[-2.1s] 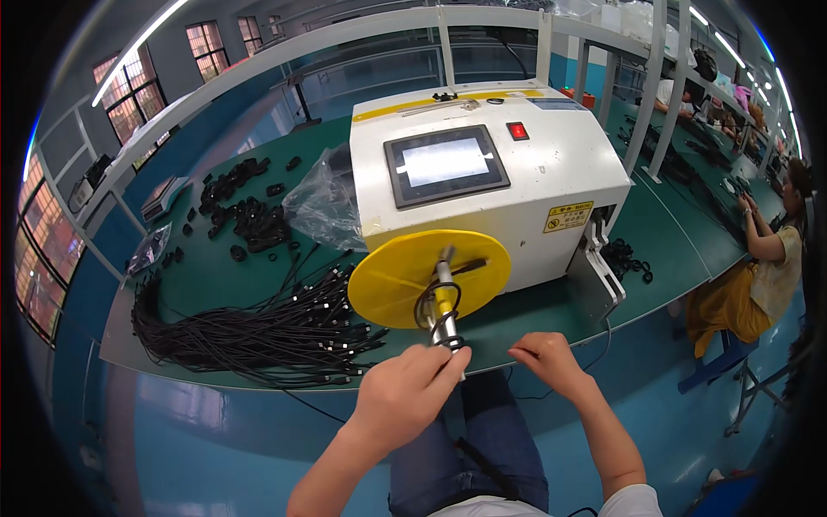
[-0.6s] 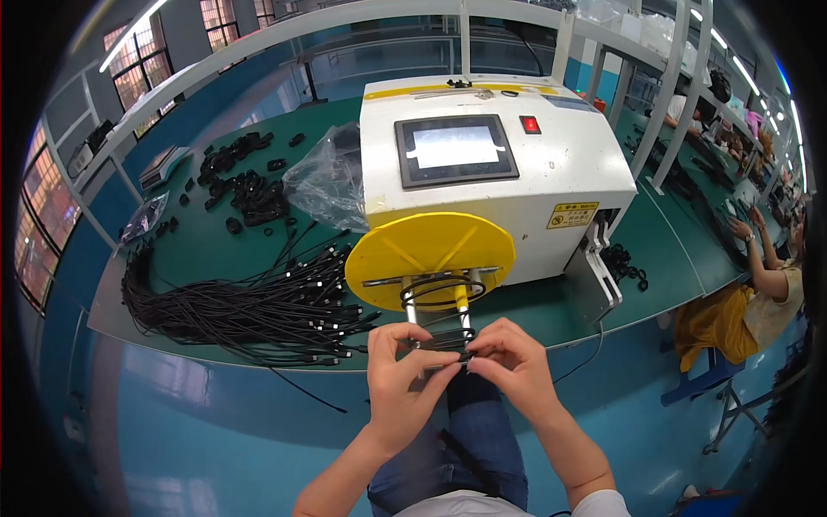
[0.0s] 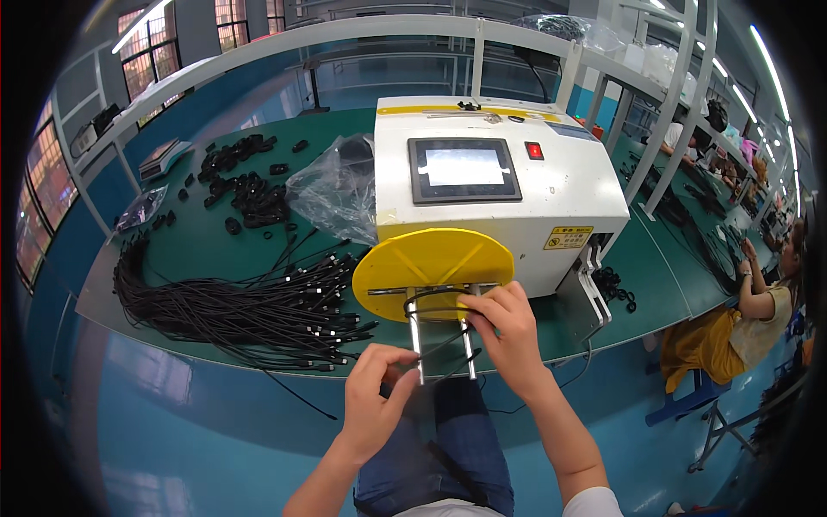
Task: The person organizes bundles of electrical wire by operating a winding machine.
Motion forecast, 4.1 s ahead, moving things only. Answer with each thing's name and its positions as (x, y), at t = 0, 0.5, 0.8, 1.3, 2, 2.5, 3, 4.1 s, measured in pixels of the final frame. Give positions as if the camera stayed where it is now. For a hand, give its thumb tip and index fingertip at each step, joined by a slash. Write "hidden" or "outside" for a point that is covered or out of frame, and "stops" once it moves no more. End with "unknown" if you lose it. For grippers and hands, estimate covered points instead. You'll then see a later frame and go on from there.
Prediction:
black cable: (439, 330) (440, 328) (440, 335) (442, 336) (449, 364) (441, 346) (428, 375) (254, 390)
left hand: (409, 373)/(405, 352) (401, 333)/(401, 324) (402, 335)/(399, 326) (412, 336)/(406, 322) (420, 376)/(416, 364) (400, 347)/(424, 352) (399, 334)/(417, 343) (265, 344)/(265, 359)
right hand: (480, 315)/(472, 299) (455, 390)/(457, 373) (433, 467)/(445, 455) (431, 422)/(426, 399) (487, 390)/(483, 381) (425, 438)/(421, 435) (489, 386)/(483, 383) (270, 453)/(262, 421)

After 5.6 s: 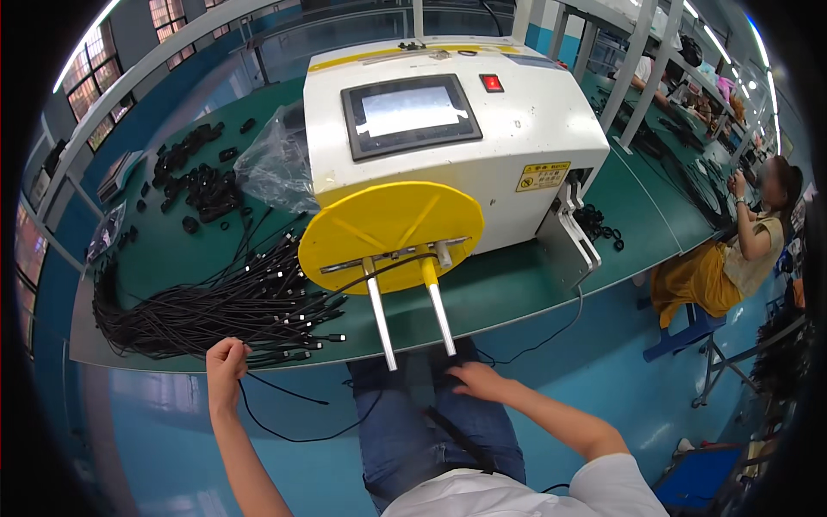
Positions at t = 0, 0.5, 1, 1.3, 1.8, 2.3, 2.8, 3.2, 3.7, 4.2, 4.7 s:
black cable: (248, 368) (258, 347) (297, 324) (381, 284) (409, 293) (412, 304) stops
left hand: (240, 341)/(244, 351) (249, 338)/(253, 349) (264, 343)/(267, 351) (293, 355)/(297, 353) (402, 361)/(413, 336) (388, 355)/(397, 337) (387, 360)/(392, 347) (392, 364)/(397, 354) (401, 346)/(408, 322) (401, 333)/(412, 316) (360, 312)/(367, 296)
right hand: (452, 380)/(445, 363) (463, 384)/(458, 365) (461, 389)/(453, 372) (462, 391)/(455, 374) (461, 389)/(453, 373) (462, 347)/(460, 327) (457, 338)/(457, 326) (452, 347)/(435, 340) (447, 343)/(430, 334) (458, 342)/(446, 333) (460, 349)/(451, 339)

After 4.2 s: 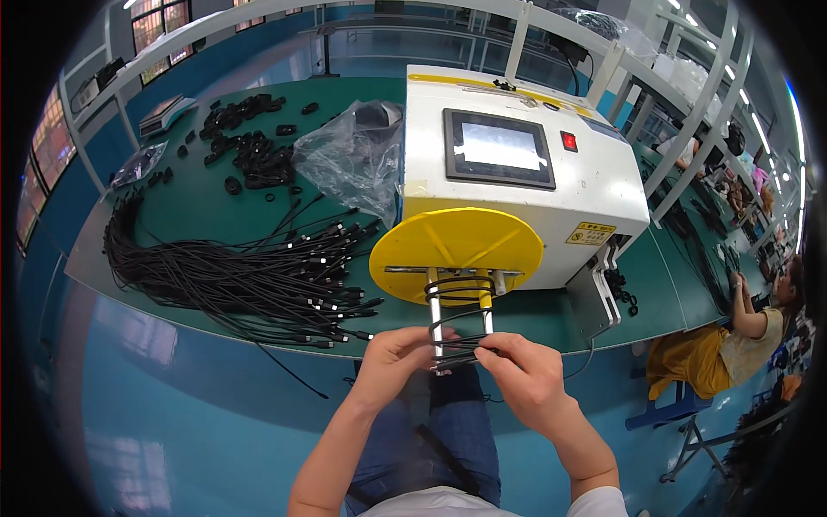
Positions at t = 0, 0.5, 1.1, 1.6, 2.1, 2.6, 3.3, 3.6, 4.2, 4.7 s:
left hand: (432, 345)/(446, 331) (399, 316)/(410, 303) (439, 339)/(450, 334) (434, 329)/(436, 324) (417, 352)/(429, 345) (425, 331)/(437, 319) (406, 336)/(410, 325) (440, 368)/(448, 352) (426, 352)/(428, 338) (409, 361)/(408, 348)
right hand: (490, 362)/(484, 352) (490, 368)/(487, 358) (496, 369)/(492, 354) (480, 357)/(483, 347) (454, 369)/(451, 366) (448, 376)/(445, 374) (435, 355)/(435, 352) (452, 353)/(454, 351) (486, 355)/(488, 351) (423, 375)/(417, 371)

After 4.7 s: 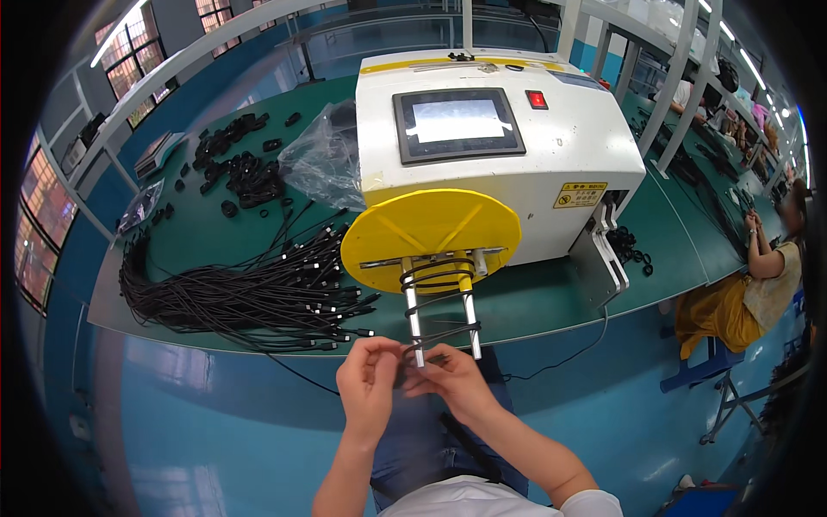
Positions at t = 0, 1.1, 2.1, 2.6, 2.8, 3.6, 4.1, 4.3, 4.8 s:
black cable: (438, 306) (439, 306) (444, 303) (440, 305) (440, 313) (440, 309) (445, 293) (458, 286) (457, 301)
left hand: (402, 353)/(399, 341) (407, 388)/(417, 375) (416, 357)/(424, 350) (425, 348)/(442, 335) (362, 347)/(364, 322) (413, 356)/(414, 349) (461, 399)/(434, 337) (452, 328)/(449, 281) (434, 307)/(432, 262)
right hand: (422, 365)/(417, 362) (531, 357)/(529, 352) (425, 392)/(414, 389) (489, 350)/(482, 343) (472, 367)/(454, 352) (489, 341)/(486, 322) (481, 351)/(465, 345) (476, 350)/(462, 340) (473, 282)/(469, 264)

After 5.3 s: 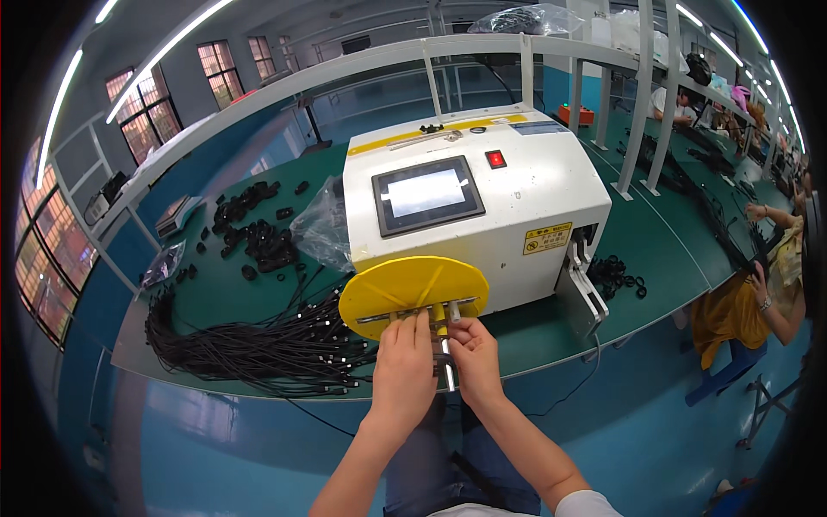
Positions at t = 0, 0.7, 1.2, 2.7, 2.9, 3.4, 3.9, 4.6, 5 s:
black cable: (441, 352) (441, 361) (447, 382) (446, 417) (451, 422) (470, 425) (493, 424) (473, 424) (460, 442)
small black cable strap: hidden hidden hidden hidden hidden (639, 285) (542, 393) (495, 424) (492, 436)
left hand: (427, 362)/(424, 314) (426, 371)/(429, 319) (435, 391)/(439, 362) (469, 432)/(466, 420) (472, 438)/(471, 426) (486, 434)/(485, 423) (511, 441)/(518, 405) (495, 439)/(497, 425) (475, 457)/(482, 444)
right hand: (445, 338)/(445, 320) (442, 348)/(447, 326) (452, 388)/(456, 370) (510, 390)/(508, 393) (614, 320)/(609, 322) (643, 278)/(644, 277) (549, 392)/(548, 386) (495, 424)/(487, 408) (492, 424)/(487, 410)

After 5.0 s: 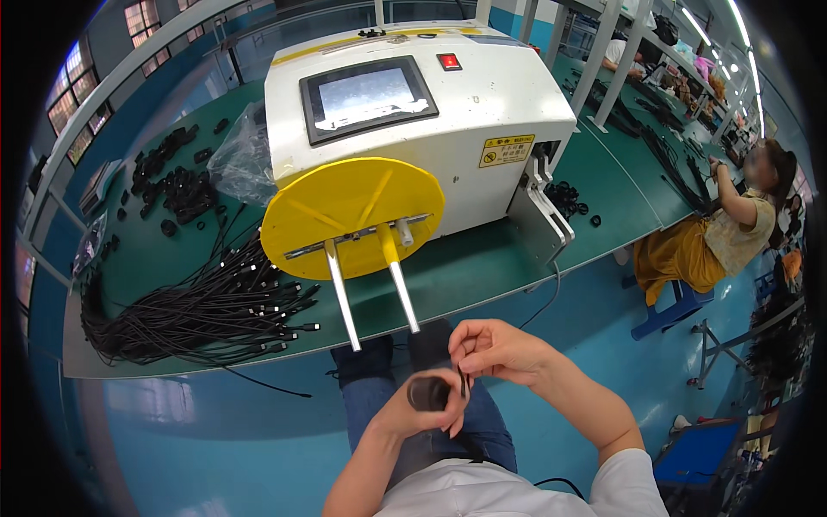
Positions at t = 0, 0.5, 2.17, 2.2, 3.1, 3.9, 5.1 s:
black cable: (429, 393) (425, 372) (417, 375) (417, 374) (425, 369) (419, 359) (431, 361)
small black cable strap: (463, 380) (435, 364) hidden hidden hidden hidden (431, 363)
left hand: (451, 408)/(455, 392) (435, 388)/(424, 377) (413, 368)/(434, 377) (412, 366)/(434, 372) (428, 396)/(416, 383) (420, 384)/(419, 376) (418, 377)/(411, 356)
right hand: (461, 366)/(451, 350) (444, 361)/(432, 345) (429, 360)/(408, 338) (431, 358)/(410, 337) (434, 355)/(419, 335) (429, 345)/(416, 327) (446, 339)/(430, 322)

